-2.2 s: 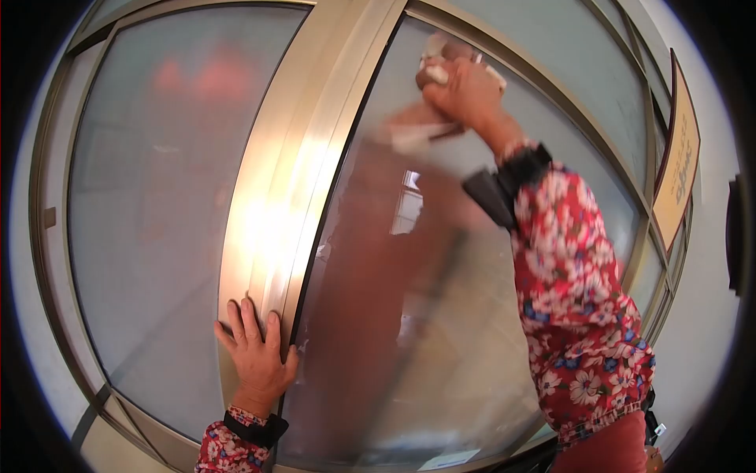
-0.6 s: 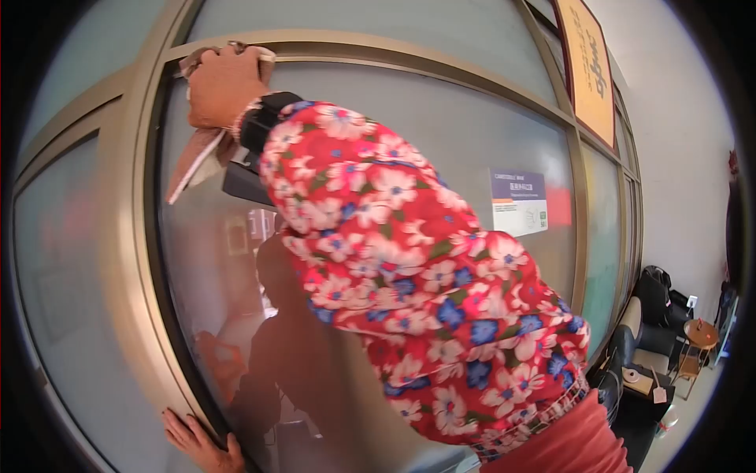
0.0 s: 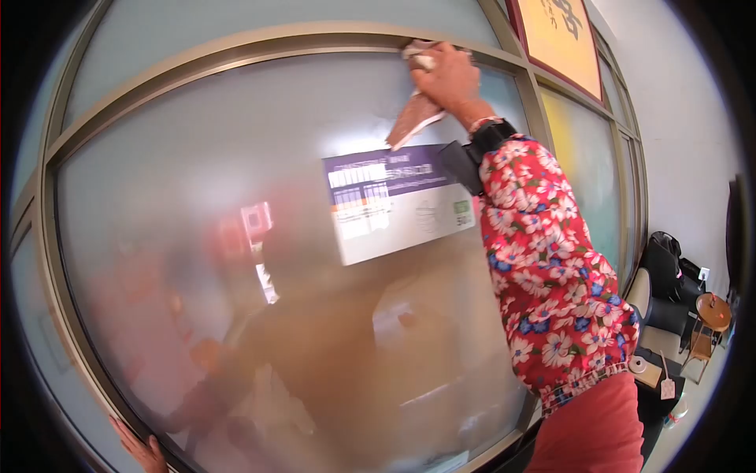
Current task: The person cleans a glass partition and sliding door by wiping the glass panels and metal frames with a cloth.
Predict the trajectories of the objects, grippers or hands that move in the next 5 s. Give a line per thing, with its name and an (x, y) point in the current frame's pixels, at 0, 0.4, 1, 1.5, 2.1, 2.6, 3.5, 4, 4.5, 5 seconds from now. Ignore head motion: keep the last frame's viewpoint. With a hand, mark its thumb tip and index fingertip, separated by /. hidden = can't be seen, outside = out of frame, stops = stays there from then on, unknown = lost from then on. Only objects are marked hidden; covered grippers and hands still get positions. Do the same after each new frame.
beige and brown cleaning cloth: (423, 80) (497, 112) (532, 336) (507, 356) (573, 224) (537, 396) (531, 423) (575, 372) (599, 335) (547, 403)
left hand: (148, 437)/(117, 419) (223, 414)/(207, 378) (449, 303)/(440, 268) (448, 303)/(442, 267) (457, 303)/(456, 269) (444, 300)/(433, 264) (509, 329)/(498, 302) (574, 301)/(566, 285) (555, 297)/(547, 284) (552, 292)/(544, 283)
right hand: (414, 70)/(420, 56) (501, 103)/(503, 77) (520, 354)/(523, 333) (490, 381)/(486, 370) (569, 238)/(577, 209) (527, 408)/(536, 393) (530, 431)/(524, 422) (576, 381)/(571, 374) (596, 342)/(596, 334) (547, 407)/(543, 403)

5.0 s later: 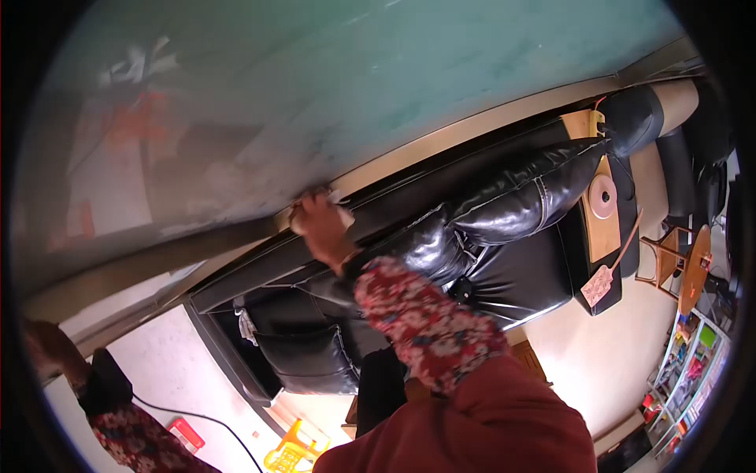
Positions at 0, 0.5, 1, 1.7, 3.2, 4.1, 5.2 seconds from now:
beige and brown cleaning cloth: (319, 208) (463, 164) (312, 273) (323, 246) (468, 130) (416, 156) (383, 174)
black leather cushion: (526, 195) (526, 195) (526, 195) (526, 195) (463, 252) (423, 247) (423, 247)
right hand: (310, 222)/(306, 207) (467, 181)/(457, 165) (310, 279)/(313, 271) (345, 235)/(335, 253) (468, 112)/(465, 116) (412, 157)/(410, 152) (391, 162)/(380, 156)

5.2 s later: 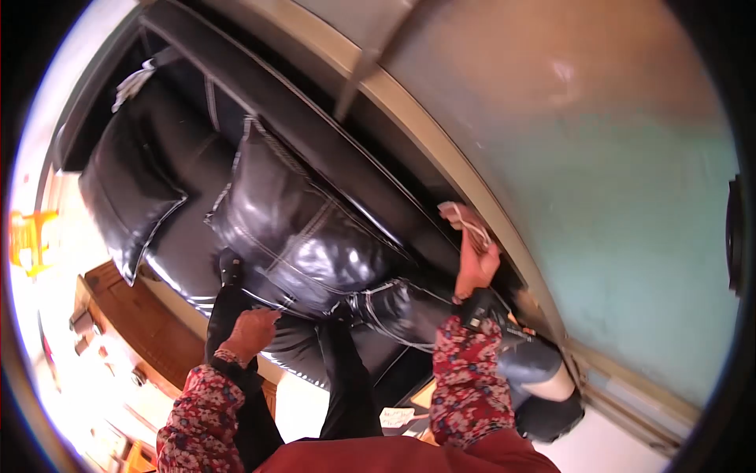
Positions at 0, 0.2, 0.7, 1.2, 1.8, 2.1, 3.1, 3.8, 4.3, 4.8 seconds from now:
beige and brown cleaning cloth: (467, 225) (388, 129) (217, 146) (194, 21) (309, 57) (249, 17) (296, 48) (289, 39) (252, 13) (211, 3)
left hand: (271, 326)/(276, 320) (274, 328)/(277, 314) (183, 135)/(225, 118) (180, 17)/(197, 16) (327, 54)/(323, 43) (274, 25)/(268, 15) (323, 43)/(326, 29) (311, 43)/(313, 33) (264, 9)/outside outside
right hand: (490, 237)/(489, 218) (421, 145)/(415, 125) (263, 68)/(253, 38) (402, 139)/(388, 128) (395, 143)/(383, 133) (391, 140)/(379, 130) (399, 144)/(388, 137) (391, 140)/(382, 132) stops

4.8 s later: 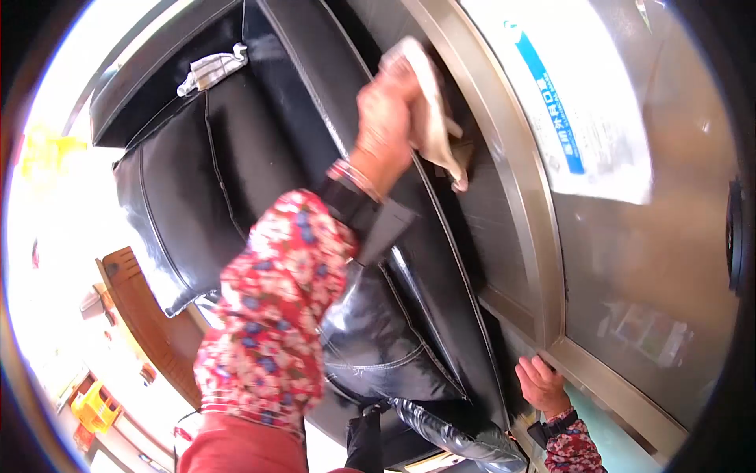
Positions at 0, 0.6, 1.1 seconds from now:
beige and brown cleaning cloth: (425, 106) (484, 265) (516, 342)
left hand: (418, 73)/(420, 56) (504, 275)/(504, 273) (519, 336)/(521, 325)

